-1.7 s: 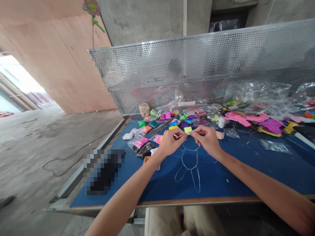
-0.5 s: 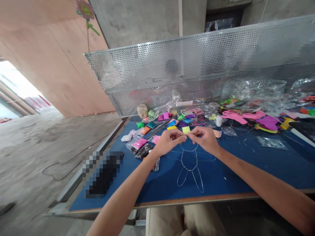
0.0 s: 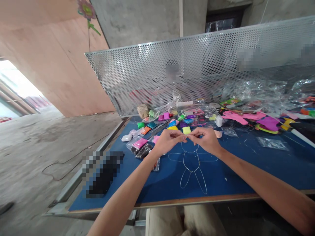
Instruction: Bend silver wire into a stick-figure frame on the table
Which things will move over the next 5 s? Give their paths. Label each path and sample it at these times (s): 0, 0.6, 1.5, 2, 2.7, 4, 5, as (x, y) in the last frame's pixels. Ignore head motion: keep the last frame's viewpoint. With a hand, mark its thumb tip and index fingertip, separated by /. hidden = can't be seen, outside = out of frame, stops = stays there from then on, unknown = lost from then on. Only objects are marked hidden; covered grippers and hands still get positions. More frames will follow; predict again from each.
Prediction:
silver wire figure frame: (191, 159) (192, 159) (190, 150) (188, 151) (189, 150) (195, 135) (192, 132)
left hand: (186, 137)/(188, 139) (187, 136)/(189, 138) (180, 131)/(183, 131) (183, 133)/(185, 134) (183, 135)/(184, 133) (180, 130)/(179, 130) (181, 130)/(182, 136)
right hand: (189, 136)/(189, 138) (189, 136)/(189, 138) (193, 127)/(191, 130) (192, 130)/(190, 130) (198, 125)/(189, 129) (203, 122)/(200, 118) (190, 133)/(185, 131)

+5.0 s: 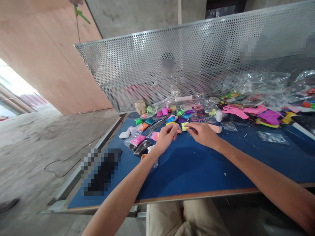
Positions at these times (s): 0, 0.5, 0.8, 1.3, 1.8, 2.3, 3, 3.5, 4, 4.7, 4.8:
silver wire figure frame: (191, 128) (190, 127) (190, 127) (190, 127) (191, 127) (191, 127) (192, 128) (194, 131) (194, 126) (195, 122) (195, 122)
left hand: (179, 126)/(180, 132) (181, 127)/(182, 135) (182, 128)/(180, 139) (182, 129)/(185, 132) (180, 127)/(183, 131) (180, 127)/(179, 133) (179, 129)/(182, 129) (180, 134)/(181, 133) stops

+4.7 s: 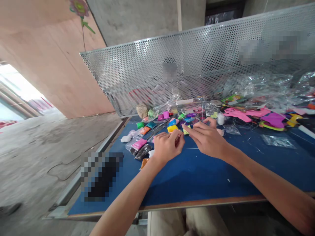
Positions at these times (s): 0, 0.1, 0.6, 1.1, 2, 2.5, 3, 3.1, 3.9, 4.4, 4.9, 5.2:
silver wire figure frame: (197, 126) (196, 126) (197, 125) (198, 125) (197, 124) (196, 124) (195, 124) (195, 124) (191, 123) (184, 126) (174, 148) (179, 151)
left hand: (181, 137)/(182, 139) (181, 136)/(181, 138) (180, 137)/(181, 137) (181, 136)/(180, 138) (179, 133)/(180, 134) (181, 133)/(180, 129) (182, 136)/(180, 134) (181, 137)/(179, 134) (178, 131)/(179, 130) (173, 123)/(174, 124) (167, 122)/(165, 126) (177, 128)/(174, 132)
right hand: (193, 134)/(181, 125) (193, 134)/(182, 125) (192, 134)/(187, 134) (192, 135)/(188, 137) (193, 135)/(189, 138) (191, 134)/(189, 139) (190, 137)/(187, 139) (190, 138)/(186, 140) (188, 134)/(181, 125) (190, 135)/(181, 125) (189, 131)/(186, 119) (191, 133)/(182, 128)

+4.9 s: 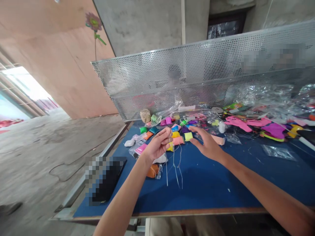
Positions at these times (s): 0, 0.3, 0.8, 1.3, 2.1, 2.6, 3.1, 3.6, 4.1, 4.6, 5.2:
silver wire figure frame: (177, 155) (182, 158) (195, 164) (205, 165) (204, 164) (206, 164) (197, 153) (186, 152) (179, 153) (175, 157) (176, 159)
left hand: (171, 130)/(169, 134) (181, 136)/(177, 140) (181, 136)/(176, 141) (183, 143)/(183, 142) (180, 144)/(185, 144) (182, 147)/(186, 144) (184, 140)/(185, 135) (182, 132)/(183, 128) (183, 144)/(185, 144) (185, 149)/(183, 147) (184, 148)/(183, 148)
right hand: (192, 139)/(189, 127) (193, 141)/(185, 136) (192, 140)/(184, 139) (193, 141)/(190, 145) (194, 139)/(191, 141) (193, 141)/(192, 144) (198, 130)/(193, 131) (197, 137)/(190, 133) (197, 144)/(187, 142) (193, 145)/(189, 146) (191, 145)/(186, 145)

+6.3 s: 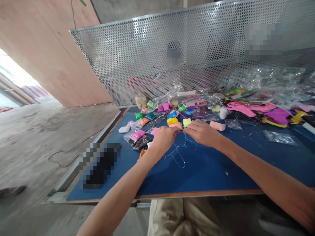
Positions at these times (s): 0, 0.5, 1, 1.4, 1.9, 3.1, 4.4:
silver wire figure frame: (173, 142) (175, 141) (184, 140) (184, 141) (185, 142) (180, 135) (181, 139)
left hand: (178, 132)/(180, 132) (177, 134)/(180, 135) (192, 148)/(185, 133) (192, 148)/(186, 134) (193, 148)/(186, 133) (174, 131)/(175, 129) (173, 116)/(177, 116)
right hand: (189, 132)/(184, 133) (188, 133)/(186, 136) (188, 136)/(189, 138) (188, 136)/(189, 139) (189, 138)/(191, 141) (193, 118)/(193, 120) (189, 110)/(189, 115)

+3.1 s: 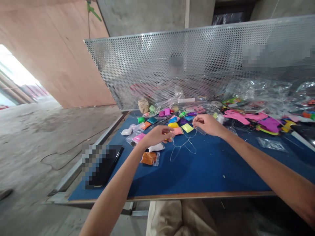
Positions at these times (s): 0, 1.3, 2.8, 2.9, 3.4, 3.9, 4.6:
silver wire figure frame: (181, 139) (183, 142) (194, 135) (191, 133) (188, 142) (187, 144) (186, 145)
left hand: (176, 135)/(176, 133) (176, 121)/(180, 121) (166, 113)/(174, 121) (165, 126)/(166, 130) (118, 158)/(105, 155) (107, 156)/(99, 153) (104, 165)/(104, 155)
right hand: (193, 124)/(193, 125) (190, 116)/(190, 121) (198, 115)/(201, 120) (199, 118)/(201, 122) (197, 121)/(199, 125) (197, 124)/(200, 128) (196, 126)/(198, 129)

